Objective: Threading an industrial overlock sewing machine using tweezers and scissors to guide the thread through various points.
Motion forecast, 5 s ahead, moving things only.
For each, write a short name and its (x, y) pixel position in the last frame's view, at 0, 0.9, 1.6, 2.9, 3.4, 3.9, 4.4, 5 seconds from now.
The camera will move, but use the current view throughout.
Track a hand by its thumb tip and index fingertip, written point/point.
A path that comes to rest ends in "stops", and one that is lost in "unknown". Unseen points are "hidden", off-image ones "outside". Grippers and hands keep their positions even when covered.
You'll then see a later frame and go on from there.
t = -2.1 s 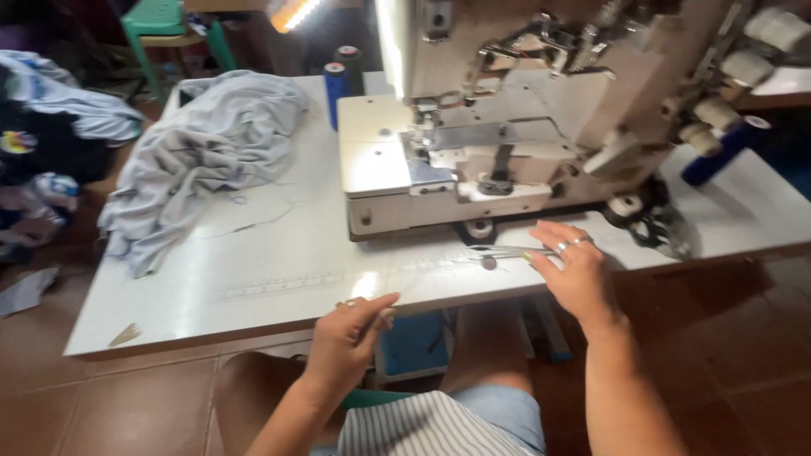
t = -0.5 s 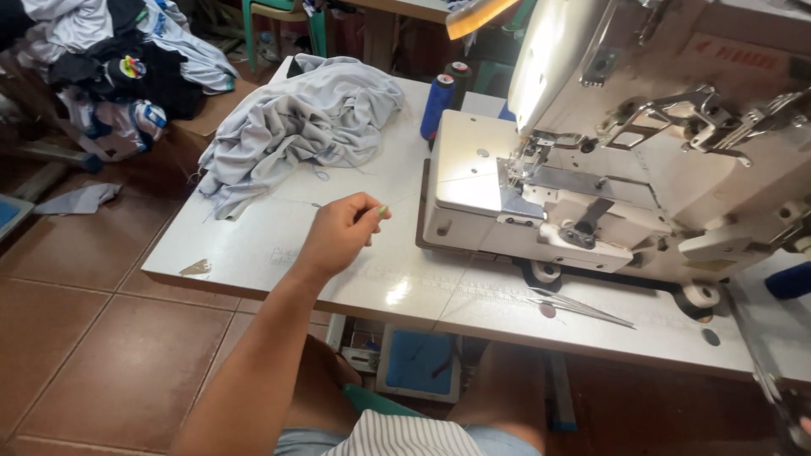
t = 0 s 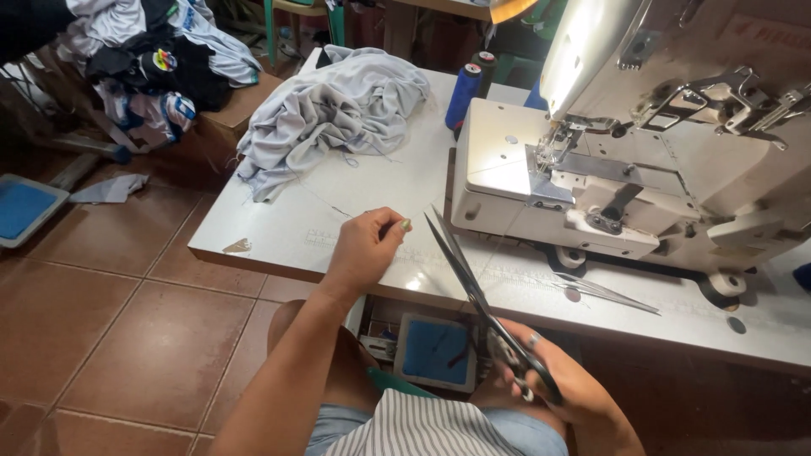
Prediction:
large black-handled scissors: (489, 319) (553, 336) outside (773, 286) stops
thin sewing thread: (409, 224) (487, 276) (537, 245) (544, 170) (544, 171) (511, 154) (556, 192) (525, 241)
left hand: (406, 224)/(409, 233) (484, 277)/(480, 281) (547, 289)/(552, 285) (541, 180)/(524, 184) (535, 178)/(522, 183) (496, 162)/(487, 162) (598, 262)/(616, 247) (541, 285)/(532, 294)
right hand: (529, 373)/(486, 321) (575, 409)/(563, 341) outside (563, 140)/(566, 138) (562, 150)/(562, 148) (602, 229)/(593, 220) (615, 283)/(621, 273) (667, 298)/(673, 295)

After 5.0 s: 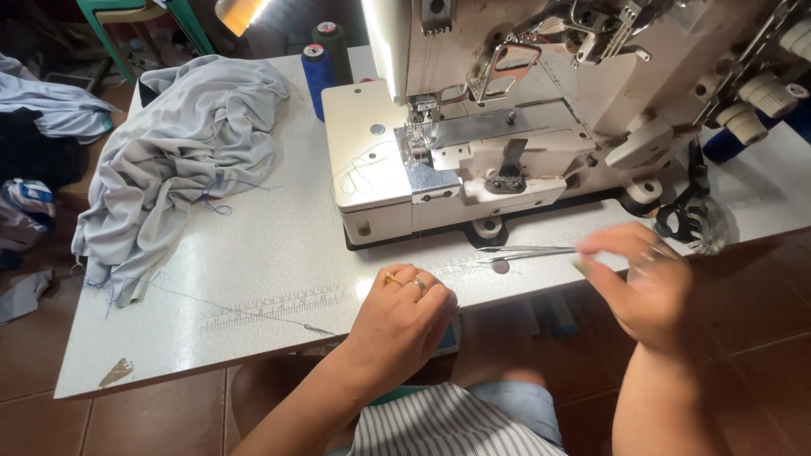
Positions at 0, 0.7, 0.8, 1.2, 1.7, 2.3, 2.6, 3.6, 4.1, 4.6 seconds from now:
metal tweezers: (532, 251) (624, 240) (678, 232) (622, 226) (576, 228) (468, 249) (452, 257) (522, 181) (488, 132) (492, 134)
thin sewing thread: (413, 253) (417, 310) (417, 316) (405, 293) (415, 238) (404, 236) (394, 232) (443, 161) (422, 132) (424, 130)
left hand: (445, 297)/(439, 311) (414, 316)/(416, 326) (412, 316)/(413, 326) (397, 298)/(403, 299) (410, 251)/(415, 231) (402, 246)/(403, 228) (399, 245)/(400, 226) (357, 234)/(343, 197) (406, 143)/(411, 124) (401, 143)/(413, 128)
right hand: (579, 255)/(583, 251) (659, 248)/(661, 241) (719, 235)/(710, 222) (637, 241)/(628, 198) (561, 239)/(564, 208) (448, 258)/(443, 241) (430, 258)/(428, 243) (483, 177)/(477, 168) (448, 129)/(449, 129) (457, 135)/(456, 133)

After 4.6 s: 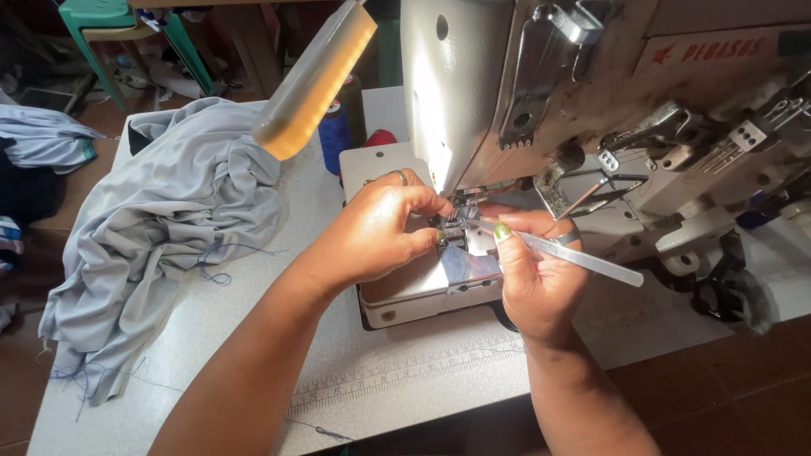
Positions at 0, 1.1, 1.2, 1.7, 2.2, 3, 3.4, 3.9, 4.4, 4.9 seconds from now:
metal tweezers: (558, 251) (555, 254) (554, 254) (551, 252) (565, 265) (560, 255) (548, 249) (581, 256) (587, 265) (594, 266)
thin sewing thread: (461, 220) (460, 224) (460, 225) (458, 225) (457, 221) (453, 208) (448, 208) (394, 203) (403, 227) (297, 235)
left hand: (435, 234)/(446, 213) (438, 238)/(445, 215) (439, 238)/(443, 215) (451, 240)/(447, 221) (445, 238)/(446, 221) (434, 216)/(448, 208) (439, 212)/(442, 207) (378, 198)/(377, 200) (383, 223)/(393, 196) (282, 236)/(276, 227)
right hand: (500, 229)/(499, 227) (497, 227)/(499, 227) (497, 227)/(500, 227) (497, 225)/(499, 225) (503, 239)/(509, 239) (508, 239)/(512, 233) (487, 232)/(491, 227) (537, 240)/(543, 231) (546, 245)/(550, 238) (553, 243)/(549, 238)

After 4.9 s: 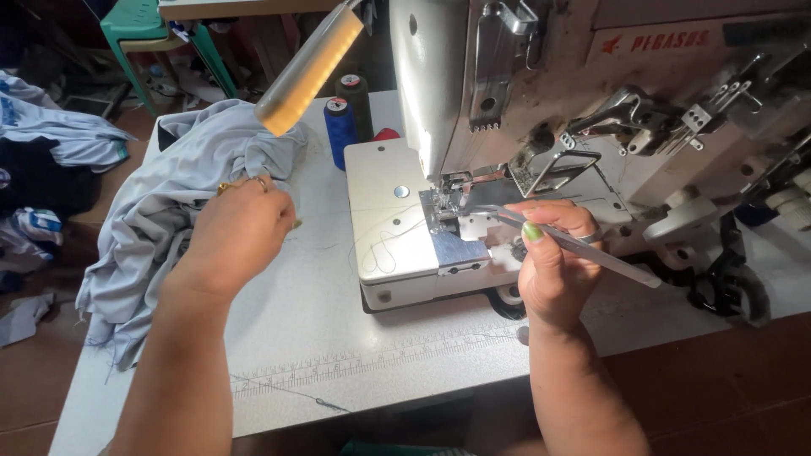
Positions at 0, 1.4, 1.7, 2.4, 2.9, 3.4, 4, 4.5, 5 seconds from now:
metal tweezers: (570, 244) (472, 249) (473, 267) outside (751, 393) (712, 323) outside outside (629, 406)
large black-handled scissors: (722, 274) (722, 274) (722, 274) (722, 274) (722, 274) (750, 301) (636, 422) (597, 380) (569, 345)
thin sewing thread: (304, 220) (433, 255) (429, 250) (387, 221) (520, 301) (488, 330) (484, 336) (475, 335) (472, 336)
left hand: (290, 220)/(285, 212) (420, 270)/(410, 267) (412, 270)/(402, 268) (375, 246)/(372, 233) (514, 308)/(535, 307) (486, 338)/(495, 325) (485, 338)/(489, 328) (473, 334)/(461, 342) (468, 344)/(469, 339)
right hand: (533, 223)/(530, 219) (447, 212)/(447, 214) (452, 227)/(449, 227) (634, 440)/(623, 437) (707, 368)/(698, 358) (743, 344)/(763, 306) outside/(690, 447) (655, 444)/(638, 394) (647, 395)/(608, 354)

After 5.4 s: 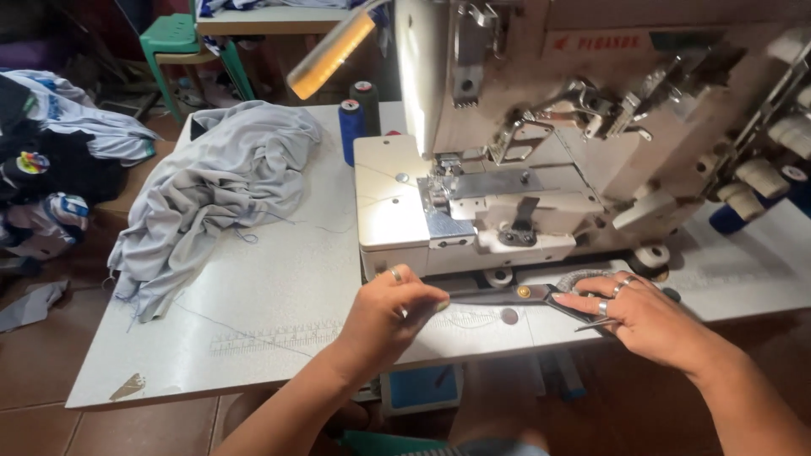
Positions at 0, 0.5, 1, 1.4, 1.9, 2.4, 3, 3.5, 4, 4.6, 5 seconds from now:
metal tweezers: (598, 324) (609, 251) (609, 230) (514, 242) (498, 231) (500, 239) (503, 214) stops
large black-handled scissors: (526, 293) (452, 275) stops
thin sewing thread: (447, 300) (480, 268) (467, 212) (455, 197) (439, 189) (433, 188) (440, 185) stops
left hand: (442, 307)/(446, 298) (485, 288)/(477, 292) (456, 219)/(474, 207) (448, 207)/(462, 195) (445, 203)/(460, 192) (437, 189)/(455, 204) (431, 195)/(429, 170) (432, 200)/(436, 185) (428, 197)/(434, 183) (425, 193)/(434, 182) (418, 188)/(433, 182)
right hand: (631, 318)/(555, 298) (603, 295)/(623, 242) (545, 237)/(555, 208) (471, 222)/(483, 214) (463, 206)/(464, 205) (462, 216)/(469, 212) (465, 193)/(467, 194) stops

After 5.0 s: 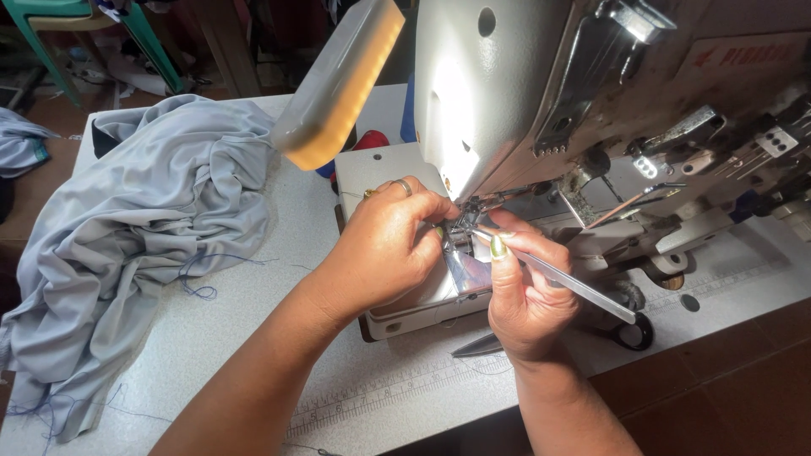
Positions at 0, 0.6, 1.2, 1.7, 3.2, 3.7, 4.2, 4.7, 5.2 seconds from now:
metal tweezers: (555, 274) (558, 275) (552, 278) (549, 281) (572, 278) (599, 291) stops
thin sewing thread: (466, 227) (466, 226) (465, 227) (464, 229) (465, 222) (461, 213) (460, 213) (436, 212) (461, 212)
left hand: (435, 229)/(452, 217) (451, 233)/(451, 218) (443, 232)/(451, 220) (442, 232)/(451, 221) (447, 246)/(453, 226) (436, 224)/(459, 209) (445, 223)/(455, 216) (426, 215)/(422, 209) (440, 219)/(456, 212)
right hand: (500, 243)/(502, 242) (501, 244)/(504, 244) (497, 245)/(501, 247) (497, 247)/(500, 249) (506, 252)/(515, 247) (531, 264)/(541, 258) stops

